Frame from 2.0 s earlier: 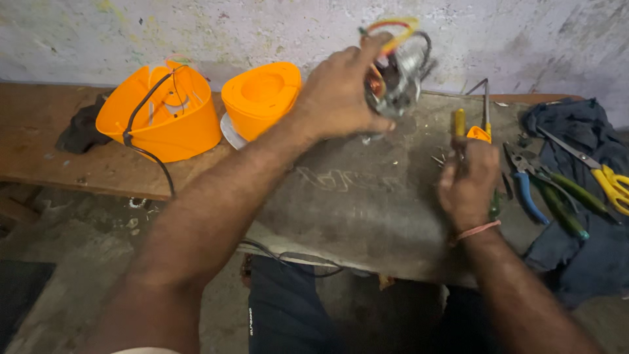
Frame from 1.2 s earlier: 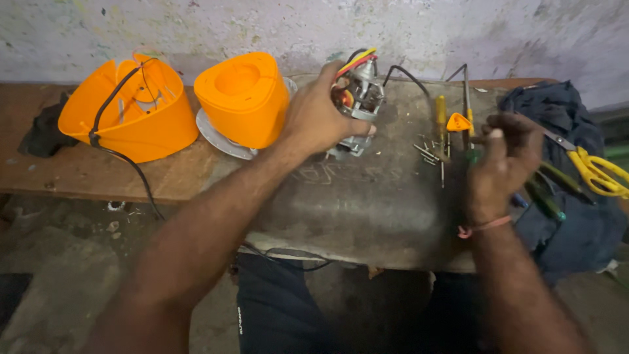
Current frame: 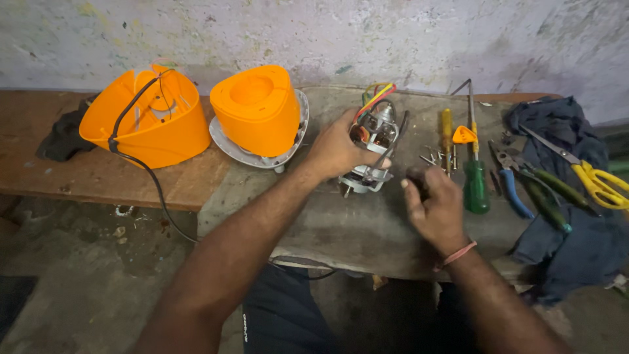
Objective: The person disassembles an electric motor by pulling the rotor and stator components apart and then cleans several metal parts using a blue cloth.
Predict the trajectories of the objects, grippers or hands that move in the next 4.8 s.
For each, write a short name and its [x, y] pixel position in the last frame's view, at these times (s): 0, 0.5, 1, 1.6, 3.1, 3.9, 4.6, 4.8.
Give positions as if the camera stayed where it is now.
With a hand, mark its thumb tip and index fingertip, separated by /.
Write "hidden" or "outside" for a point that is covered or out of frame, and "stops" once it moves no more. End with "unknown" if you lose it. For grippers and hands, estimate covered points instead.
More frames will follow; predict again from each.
motor stator with copper coils and coloured wires: [374, 138] [369, 135] [354, 138] [343, 137] [352, 141] [343, 147] [330, 136] [330, 136]
motor rotor with shaft and black fan: hidden [383, 160] [372, 154] [366, 151] [411, 133] [411, 137] [419, 134] [415, 138]
round grey metal motor end bracket: [364, 178] [387, 165] [378, 161] [373, 154] [433, 155] [433, 157] [436, 156] [431, 159]
metal brush holder bracket: [383, 115] [362, 115] [341, 123] [331, 128] [345, 112] [354, 113] [344, 109] [344, 109]
left hand: [386, 165]/[369, 118] [381, 133]/[369, 122] [358, 132]/[354, 119] [347, 134]/[345, 121] [358, 118]/[351, 126] [348, 123]/[327, 153] [330, 140]/[311, 128] [370, 148]/[356, 117]
right hand: [406, 182]/[413, 175] [386, 198]/[416, 158] [358, 184]/[394, 133] [354, 168]/[378, 132] [411, 177]/[437, 136] [415, 179]/[440, 130] [434, 172]/[437, 131] [439, 173]/[428, 133]

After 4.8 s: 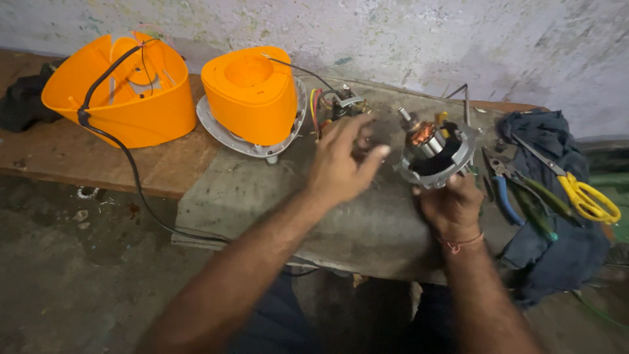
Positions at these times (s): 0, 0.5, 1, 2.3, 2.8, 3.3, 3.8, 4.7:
motor rotor with shaft and black fan: [428, 142] [430, 147] [436, 152] [453, 151] [443, 151] [420, 165] [406, 170] [409, 175]
round grey metal motor end bracket: [442, 164] [457, 159] [460, 166] [474, 170] [468, 165] [451, 173] [440, 178] [446, 179]
left hand: [383, 147]/[371, 115] [400, 148]/[399, 122] [394, 134]/[397, 125] [396, 170]/[396, 169] [413, 167]/[437, 126] [408, 185]/[427, 144] [407, 186]/[400, 171] [400, 195]/[413, 156]
right hand: [452, 179]/[440, 138] [457, 177]/[454, 143] [455, 186]/[472, 149] [475, 188]/[490, 150] [458, 188]/[478, 150] [457, 196]/[458, 149] [444, 206]/[445, 157] [452, 204]/[450, 156]

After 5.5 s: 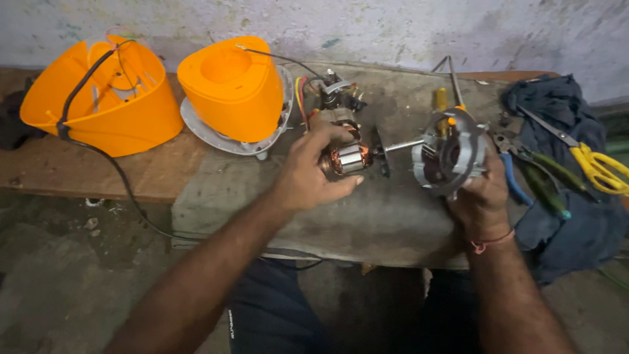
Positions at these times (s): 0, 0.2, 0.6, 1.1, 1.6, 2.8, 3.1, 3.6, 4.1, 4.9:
round grey metal motor end bracket: [451, 153] [452, 150] [459, 150] [508, 101] [496, 112] [496, 126] [500, 127] [494, 128] [492, 126] [497, 125]
left hand: [355, 180]/[347, 139] [363, 179]/[347, 143] [371, 177]/[349, 151] [363, 169]/[342, 151] [363, 170]/[343, 153] [363, 171]/[345, 152] [366, 172]/[346, 152] stops
right hand: [463, 181]/[458, 127] [468, 172]/[456, 132] [473, 161]/[457, 129] [542, 90]/[508, 77] [503, 134]/[497, 124] [508, 122]/[504, 113] [507, 128]/[512, 121] [499, 130]/[506, 122] [499, 129]/[503, 122] [500, 134]/[484, 124]

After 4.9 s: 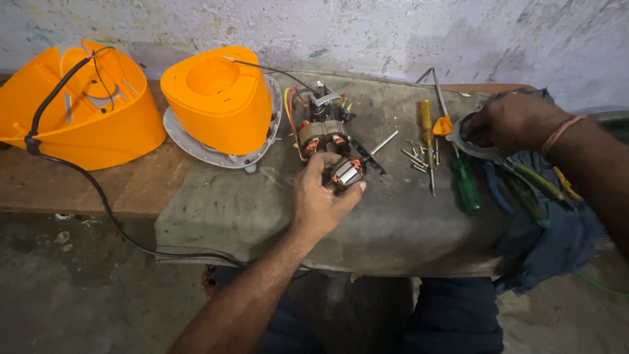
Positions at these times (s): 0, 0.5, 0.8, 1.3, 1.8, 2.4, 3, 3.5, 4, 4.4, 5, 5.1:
motor rotor with shaft and black fan: [347, 173] [347, 173] [345, 173] [346, 172] [349, 175] [350, 176] [345, 175] [351, 175] [368, 163] [376, 154] [370, 157] [369, 158]
small red washer: hidden hidden [460, 95] [397, 125] [400, 134] [380, 158] [373, 154] [380, 158] hidden hidden hidden hidden
left hand: [361, 184]/[341, 163] [360, 184]/[342, 164] [360, 182]/[339, 162] [360, 182]/[338, 161] [363, 185]/[343, 161] [362, 189]/[344, 159] [361, 187]/[340, 163] [362, 191]/[346, 156] [365, 190]/[347, 151] [362, 188]/[345, 158] [350, 181]/[342, 164] [348, 180]/[340, 166]
right hand: [484, 145]/[469, 134] [482, 139]/[471, 136] [470, 94]/[471, 90] [404, 127]/[404, 126] [403, 143]/[401, 129] [385, 168]/[381, 152] [391, 178]/[369, 137] [389, 183]/[365, 143] [399, 151]/[380, 142] [408, 141]/[386, 134] [404, 156]/[385, 134] [402, 163]/[385, 137]

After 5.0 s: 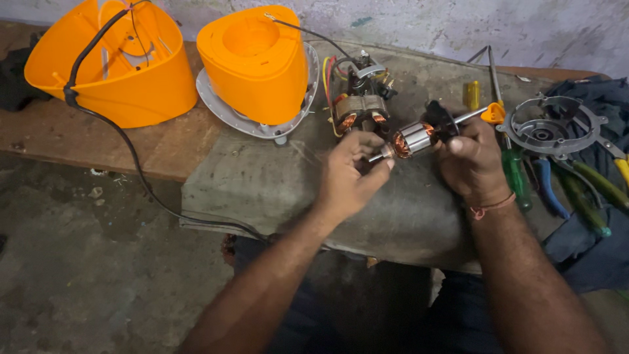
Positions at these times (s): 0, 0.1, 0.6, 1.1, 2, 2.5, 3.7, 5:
motor stator with copper coils and coloured wires: [361, 110] [361, 110] [361, 110] [361, 110] [361, 110] [361, 110] [361, 110] [373, 106]
motor rotor with shaft and black fan: [415, 139] [413, 140] [406, 148] [449, 121] [453, 114] [448, 116] [453, 101] [487, 102]
metal brush holder bracket: [369, 74] [369, 74] [369, 74] [369, 74] [369, 74] [369, 74] [369, 74] [381, 70]
left hand: [389, 164]/[382, 144] [386, 162]/[379, 146] [371, 150]/[371, 150] [348, 149]/[343, 135] [322, 139]/[325, 130] [334, 138]/[329, 132] [357, 125]/[354, 115] [348, 113]/[348, 96]
right hand: [456, 142]/[434, 114] [453, 149]/[435, 118] [443, 166]/[429, 109] [494, 109]/[469, 89] [440, 83]/[478, 99] [441, 96]/[486, 106] [438, 105]/[469, 87] [377, 119]/[394, 92]

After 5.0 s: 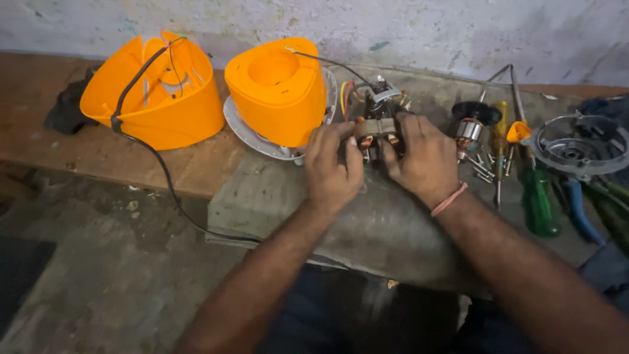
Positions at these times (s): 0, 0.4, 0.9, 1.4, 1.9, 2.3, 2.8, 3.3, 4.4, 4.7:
motor stator with copper coils and coloured wires: [376, 132] [377, 134] [371, 137] [378, 168] [379, 148] [380, 136] [384, 137] stops
metal brush holder bracket: [384, 98] [385, 95] [386, 99] [381, 114] [375, 95] [384, 87] [392, 90] [402, 127] [411, 147] [387, 178]
left hand: [351, 140]/[350, 125] [394, 102]/[390, 59] [386, 102]/[373, 78] [378, 101]/[358, 84] [368, 65]/[344, 53] [367, 46]/[360, 67] [369, 50]/[370, 71] [396, 85]/[385, 94] [379, 181]/[370, 171] [375, 174]/[379, 153]
right hand: [382, 144]/[397, 118] [381, 147]/[406, 131] [384, 148]/[393, 121] [388, 184]/[390, 160] [395, 160]/[390, 144] [391, 151]/[391, 133] [380, 163]/[396, 143] [403, 141]/[431, 106] [435, 135]/[437, 124] [391, 194]/[409, 167]

